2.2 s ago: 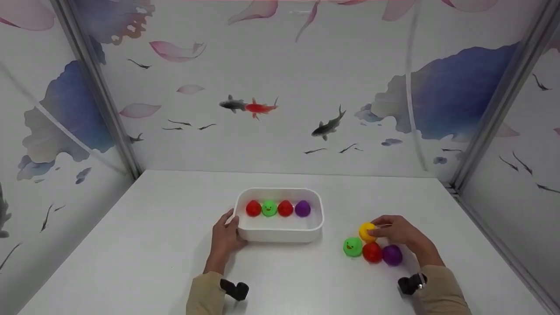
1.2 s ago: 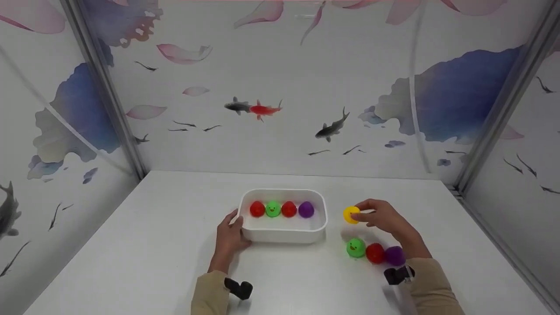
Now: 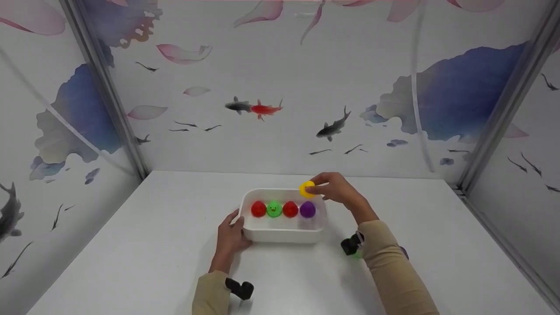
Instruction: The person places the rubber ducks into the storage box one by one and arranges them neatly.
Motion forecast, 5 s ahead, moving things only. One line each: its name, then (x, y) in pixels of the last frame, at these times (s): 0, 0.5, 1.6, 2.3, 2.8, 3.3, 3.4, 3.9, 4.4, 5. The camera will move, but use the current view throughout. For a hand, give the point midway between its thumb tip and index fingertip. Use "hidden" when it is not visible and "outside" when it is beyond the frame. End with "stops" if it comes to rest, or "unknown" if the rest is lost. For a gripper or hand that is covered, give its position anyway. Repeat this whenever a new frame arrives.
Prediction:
yellow rubber duck: (308, 190) (283, 191) (257, 217) (252, 222) stops
right hand: (311, 188) (285, 190) (260, 214) (256, 221) (275, 217) (303, 221) (311, 223) (343, 221) (356, 230) (358, 241)

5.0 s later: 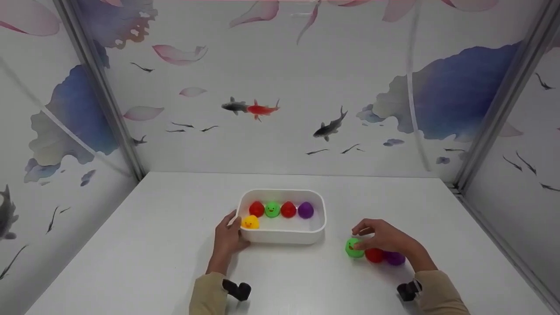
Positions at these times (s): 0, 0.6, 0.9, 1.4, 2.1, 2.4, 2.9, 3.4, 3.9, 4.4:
green rubber duck: (354, 248) (354, 247) (352, 246) (343, 232) (316, 227) (300, 216) (276, 214) (269, 216) (267, 223) (266, 223)
right hand: (355, 240) (355, 246) (353, 244) (344, 233) (317, 224) (301, 213) (276, 213) (270, 215) (268, 222) (269, 222)

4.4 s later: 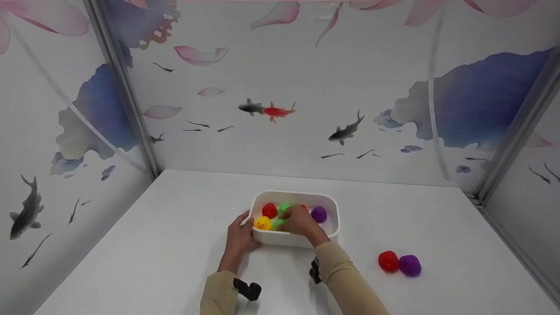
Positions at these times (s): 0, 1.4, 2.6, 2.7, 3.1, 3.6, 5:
red rubber duck: (388, 261) (388, 261) (388, 261) (388, 261) (389, 261) (389, 261) (349, 221)
right hand: (281, 225) (321, 223) (385, 244) (387, 246) (390, 255) (391, 259) (352, 221)

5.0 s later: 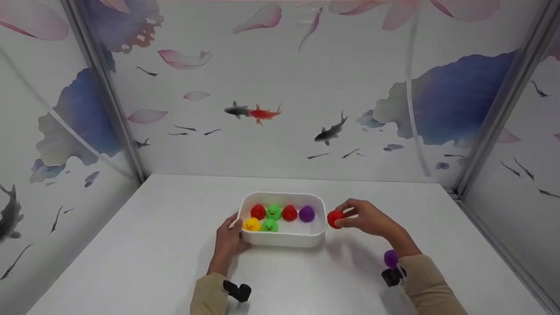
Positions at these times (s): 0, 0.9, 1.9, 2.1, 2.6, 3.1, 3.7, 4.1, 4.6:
red rubber duck: (335, 219) (302, 212) (289, 225) stops
right hand: (338, 218) (303, 211) (294, 224) (292, 226) (298, 219) (323, 225) (372, 226) (387, 239) (396, 253)

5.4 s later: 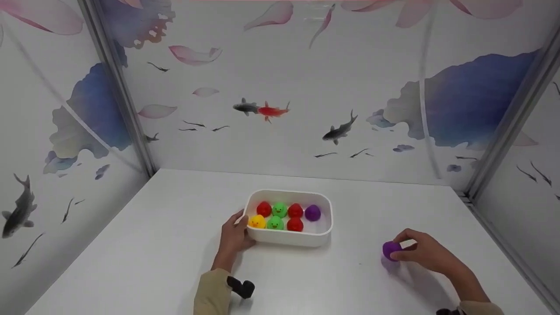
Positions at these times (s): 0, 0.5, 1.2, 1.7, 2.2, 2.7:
purple rubber duck: (392, 250) (373, 243) (338, 213) (318, 214) (316, 219) (314, 222)
right hand: (394, 251) (375, 242) (341, 213) (323, 213) (321, 217) (319, 219)

